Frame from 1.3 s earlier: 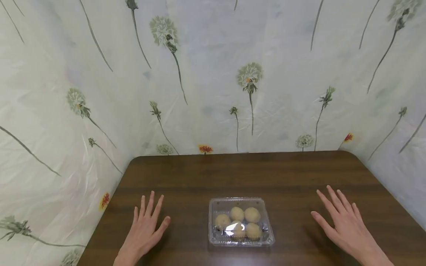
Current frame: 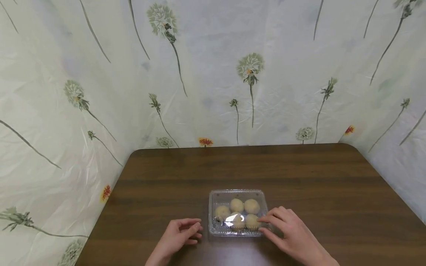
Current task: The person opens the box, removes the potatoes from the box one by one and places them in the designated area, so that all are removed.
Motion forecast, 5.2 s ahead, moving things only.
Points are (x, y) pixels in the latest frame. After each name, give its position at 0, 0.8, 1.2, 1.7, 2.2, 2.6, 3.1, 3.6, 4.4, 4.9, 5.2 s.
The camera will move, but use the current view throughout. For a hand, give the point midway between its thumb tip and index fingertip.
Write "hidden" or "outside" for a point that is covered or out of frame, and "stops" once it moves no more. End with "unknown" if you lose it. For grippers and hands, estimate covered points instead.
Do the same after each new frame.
clear plastic clamshell box: (238, 213) (238, 212) (238, 213) (238, 213) (237, 212) (237, 212) (238, 211) (239, 202) stops
left hand: (209, 219) (219, 227) (220, 226) (219, 226) (219, 226) (219, 222) (222, 214) stops
right hand: (265, 223) (252, 233) (251, 230) (251, 230) (251, 228) (251, 220) (262, 202) (276, 199) (257, 215) stops

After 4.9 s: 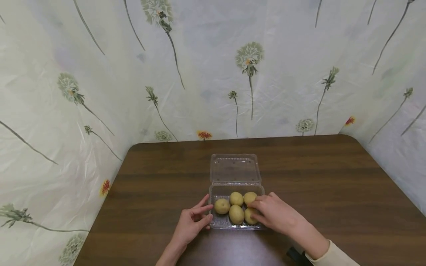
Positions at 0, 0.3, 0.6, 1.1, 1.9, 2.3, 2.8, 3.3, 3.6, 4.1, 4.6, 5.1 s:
small yellow potato: (251, 216) (251, 216) (249, 217) (249, 215) (251, 212) (255, 211) (260, 205) (265, 202) (269, 199) (276, 196) (280, 193) (284, 193)
right hand: (256, 209) (255, 211) (253, 212) (251, 212) (255, 208) (260, 205) (266, 200) (271, 197) (275, 194) (281, 190) (286, 189) (290, 188)

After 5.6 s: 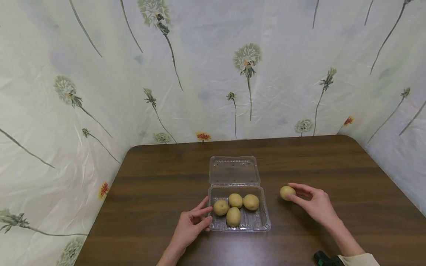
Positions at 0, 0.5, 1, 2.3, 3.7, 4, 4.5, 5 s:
right hand: (293, 188) (296, 185) (295, 182) (295, 180) (287, 195) (282, 197) (270, 198) (261, 199)

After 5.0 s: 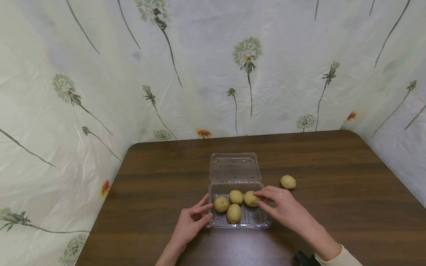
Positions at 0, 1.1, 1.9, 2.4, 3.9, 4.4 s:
small yellow potato: (252, 199) (251, 199) (248, 202) (248, 204) (249, 207) (250, 207)
right hand: (261, 197) (257, 195) (253, 199) (252, 199) (252, 205) (255, 202)

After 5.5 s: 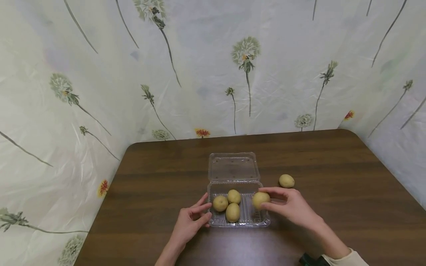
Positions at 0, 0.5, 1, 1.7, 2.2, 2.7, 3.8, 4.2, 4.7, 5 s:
small yellow potato: (261, 201) (266, 198) (272, 198) (279, 198) (283, 197) (289, 195) (301, 189) (304, 187) stops
right hand: (268, 196) (273, 193) (279, 192) (286, 193) (290, 191) (294, 190) (308, 183) (311, 181) stops

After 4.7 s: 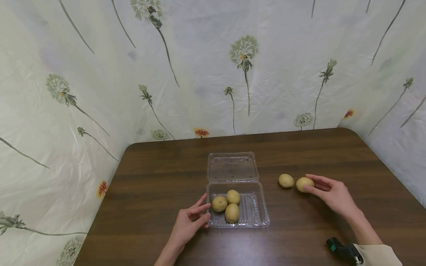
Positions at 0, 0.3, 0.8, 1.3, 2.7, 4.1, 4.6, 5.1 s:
right hand: (310, 179) (309, 178) (309, 175) (307, 174) (308, 175) (315, 182) (296, 191) (273, 200)

